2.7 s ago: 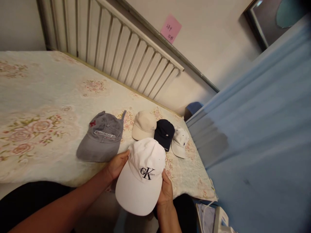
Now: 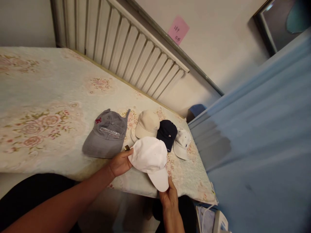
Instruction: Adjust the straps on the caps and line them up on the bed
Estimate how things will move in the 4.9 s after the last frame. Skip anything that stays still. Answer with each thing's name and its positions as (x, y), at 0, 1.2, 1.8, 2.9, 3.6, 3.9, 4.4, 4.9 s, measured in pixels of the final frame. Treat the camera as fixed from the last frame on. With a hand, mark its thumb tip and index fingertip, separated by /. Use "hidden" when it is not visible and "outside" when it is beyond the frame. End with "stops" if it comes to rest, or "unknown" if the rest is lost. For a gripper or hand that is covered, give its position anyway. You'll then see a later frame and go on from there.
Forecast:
white CK baseball cap: (150, 159) (154, 157) (154, 156) (155, 159) (161, 164) (165, 172) (157, 193) (162, 185)
left hand: (135, 149)/(142, 144) (139, 155)/(143, 150) (139, 155)/(143, 151) (152, 165)/(158, 159) (152, 165)/(151, 156) (153, 165)/(156, 158) (149, 165)/(158, 168) (152, 176)/(157, 176)
right hand: (169, 175)/(167, 171) (159, 168)/(159, 162) (161, 164)/(161, 158) (166, 171)/(164, 162) (191, 183)/(180, 167) (198, 186)/(180, 171) (178, 184)/(167, 177) (180, 181)/(169, 175)

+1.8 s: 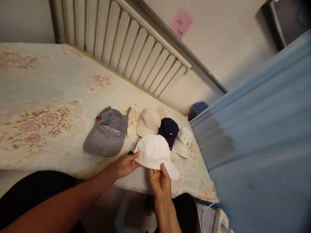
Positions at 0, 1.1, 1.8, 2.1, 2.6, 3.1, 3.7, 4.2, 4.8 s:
white CK baseball cap: (155, 154) (156, 157) (162, 162) (166, 171) (158, 191) (163, 183) (168, 180) (162, 175) (164, 174)
left hand: (140, 153)/(144, 149) (153, 163)/(159, 158) (153, 164)/(152, 154) (154, 164)/(157, 157) (150, 163)/(159, 166) (153, 175)/(158, 175) (152, 172)/(160, 168) unknown
right hand: (162, 162)/(162, 157) (167, 170)/(166, 160) (193, 182)/(181, 165) (200, 185)/(181, 170) (180, 183)/(169, 175) (181, 180)/(170, 174) (181, 181)/(171, 173) (177, 180)/(167, 169) (176, 182)/(169, 169)

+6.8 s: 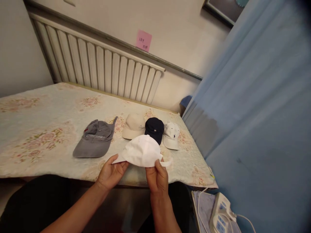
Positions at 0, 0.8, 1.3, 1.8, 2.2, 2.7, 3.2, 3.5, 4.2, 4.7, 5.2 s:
white CK baseball cap: (141, 152) (141, 158) (139, 160) (137, 158) (135, 157) (138, 154) (141, 148) (138, 148) (139, 146) stops
left hand: (120, 155)/(124, 148) (132, 153)/(138, 151) (128, 154)/(133, 149) (124, 154)/(130, 147) (123, 155)/(129, 147) (121, 153)/(127, 146) (129, 151)/(133, 146) (135, 157)/(138, 156) (133, 150)/(135, 149) (132, 150)/(135, 150) (138, 157)/(141, 157)
right hand: (158, 158)/(158, 149) (132, 172)/(141, 157) unknown

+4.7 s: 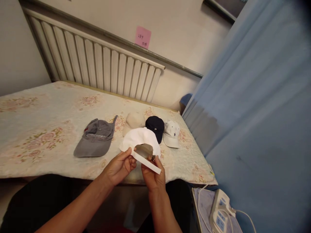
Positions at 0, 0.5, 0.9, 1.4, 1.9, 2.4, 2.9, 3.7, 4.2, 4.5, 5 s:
left hand: (133, 149)/(136, 149) (139, 156)/(142, 156) (149, 163)/(148, 165) (140, 156)/(135, 155) (142, 157)/(139, 152) (145, 160)/(144, 160) (146, 158)/(143, 161) (142, 157)/(140, 156) (144, 158)/(141, 158) (144, 158)/(142, 158) (146, 160)/(144, 160)
right hand: (155, 155)/(154, 154) (151, 153)/(149, 151) (152, 152)/(147, 152) (152, 153)/(151, 150) (151, 154)/(152, 149) (150, 156)/(151, 150) (147, 157)/(149, 146) (151, 159)/(154, 157) (150, 159)/(153, 158) (149, 159)/(151, 156) (147, 160)/(150, 158)

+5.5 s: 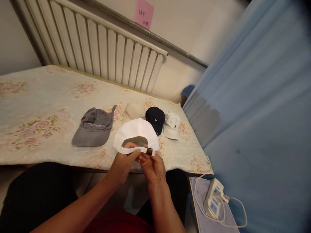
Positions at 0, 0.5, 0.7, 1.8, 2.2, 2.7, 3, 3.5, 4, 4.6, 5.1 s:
left hand: (141, 150)/(138, 153) (140, 152)/(138, 152) (140, 151)/(137, 154) (125, 142)/(131, 134) (126, 142)/(132, 135) (126, 140)/(132, 134) stops
right hand: (148, 151)/(150, 149) (148, 152)/(151, 149) (146, 152)/(150, 148) (147, 152)/(152, 149) (148, 153)/(152, 147) (148, 155)/(152, 146) (149, 154)/(153, 145) (156, 147)/(153, 147) (153, 148)/(152, 147) (152, 148)/(152, 148) (155, 147)/(154, 147)

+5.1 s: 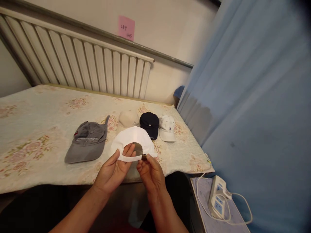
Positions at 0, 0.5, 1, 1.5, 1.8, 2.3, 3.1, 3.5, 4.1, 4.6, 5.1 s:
white CK baseball cap: (133, 142) (137, 140) (140, 138) (140, 137) (139, 137) (140, 137) (132, 141) (132, 142) (135, 143) (133, 145) (132, 144)
left hand: (119, 151)/(125, 142) (124, 149)/(130, 140) (129, 145)/(133, 138) (131, 145)/(132, 139) (131, 144)/(132, 140) (124, 142)/(129, 136) (112, 142)/(119, 134) (113, 144)/(120, 135) (112, 142)/(123, 134) (127, 144)/(131, 136) (116, 142)/(123, 135)
right hand: (146, 154)/(146, 154) (152, 151)/(152, 152) (156, 147)/(155, 147) (157, 144)/(156, 142) (156, 143)/(155, 141) (155, 145)/(155, 142) (150, 146)/(149, 144) (152, 147)/(149, 143) (159, 146)/(154, 143) (143, 149)/(140, 142) (150, 148)/(147, 141)

